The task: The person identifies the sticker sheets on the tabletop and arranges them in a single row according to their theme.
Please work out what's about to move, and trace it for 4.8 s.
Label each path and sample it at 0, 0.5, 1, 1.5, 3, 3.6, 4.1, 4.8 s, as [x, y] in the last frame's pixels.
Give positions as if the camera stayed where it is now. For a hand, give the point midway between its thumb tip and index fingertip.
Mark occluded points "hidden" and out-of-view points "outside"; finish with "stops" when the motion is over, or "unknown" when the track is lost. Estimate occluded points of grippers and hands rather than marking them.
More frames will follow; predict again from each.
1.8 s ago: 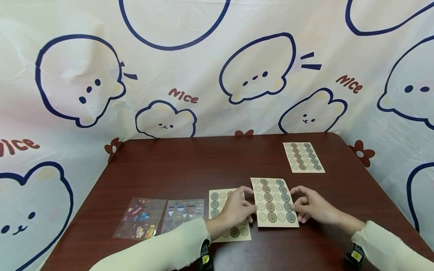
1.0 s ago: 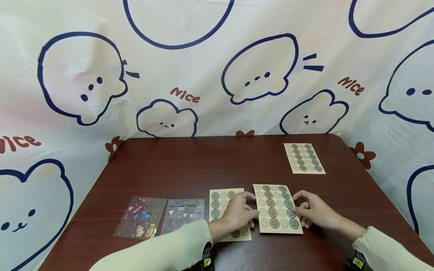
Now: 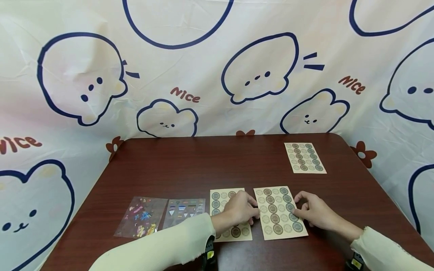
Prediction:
left hand: [254, 211] [254, 210] [254, 211] [253, 210] [258, 203] [258, 194] [260, 188] [267, 186]
right hand: [287, 208] [288, 208] [288, 207] [288, 207] [290, 202] [291, 195] [292, 190] [298, 182]

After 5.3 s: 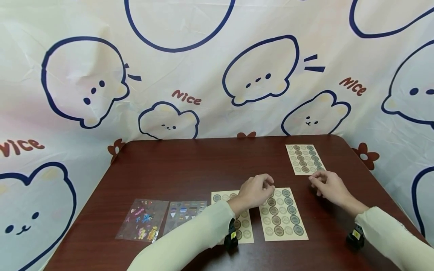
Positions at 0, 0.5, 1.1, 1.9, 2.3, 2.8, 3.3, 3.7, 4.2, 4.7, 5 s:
beige sheet of round stickers: [307, 160] [307, 160] [307, 160] [306, 160] [303, 160] [293, 165] [282, 165] [274, 168] stops
left hand: [270, 184] [272, 181] [271, 183] [270, 185] [270, 186] [269, 183] [262, 176] [259, 174] [260, 179] [258, 176] [258, 175]
right hand: [305, 178] [306, 172] [316, 167] [315, 164] [311, 166] [301, 169] [289, 171] [283, 172] [280, 172] [281, 167] [283, 165]

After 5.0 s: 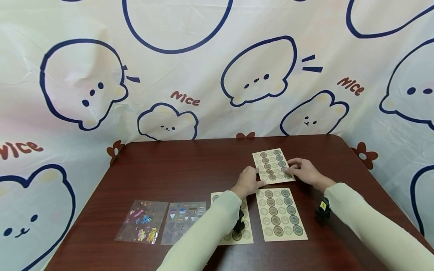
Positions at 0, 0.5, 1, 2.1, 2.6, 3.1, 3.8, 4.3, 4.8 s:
beige sheet of round stickers: [273, 166] [274, 166] [273, 166] [271, 165] [273, 167] [275, 167] [275, 169] [275, 170] [278, 173]
left hand: [258, 176] [257, 176] [258, 176] [250, 167] [252, 167] [252, 166] [253, 167] [253, 169] [257, 171]
right hand: [282, 165] [282, 163] [282, 160] [280, 160] [282, 161] [283, 163] [284, 165] [284, 168] [289, 170]

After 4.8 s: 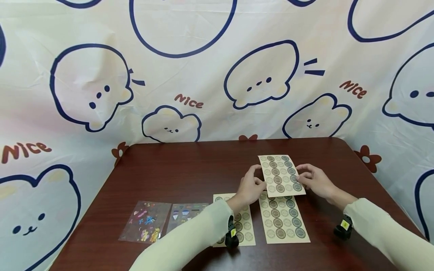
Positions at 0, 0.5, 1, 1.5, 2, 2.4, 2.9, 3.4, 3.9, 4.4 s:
beige sheet of round stickers: [281, 175] [285, 177] [287, 179] [291, 182] [293, 183] [295, 184] [298, 184] [300, 187] [303, 188] [306, 191]
left hand: [259, 173] [263, 175] [265, 178] [269, 180] [271, 182] [273, 182] [275, 182] [278, 185] [279, 187] [284, 189]
right hand: [292, 172] [296, 174] [298, 176] [301, 179] [304, 181] [305, 181] [308, 179] [311, 185] [312, 186] [316, 188]

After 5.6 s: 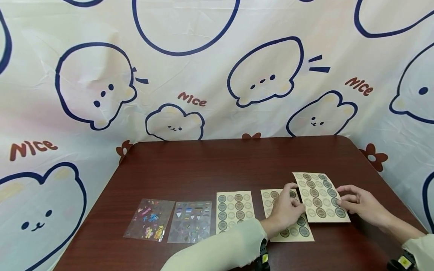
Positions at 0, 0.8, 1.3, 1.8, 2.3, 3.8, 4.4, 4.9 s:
beige sheet of round stickers: [321, 197] [326, 201] [329, 206] [332, 209] stops
left hand: [297, 196] [303, 199] [306, 203] [308, 203] [308, 206] stops
right hand: [332, 195] [338, 200] [342, 202] [342, 205] [342, 205] stops

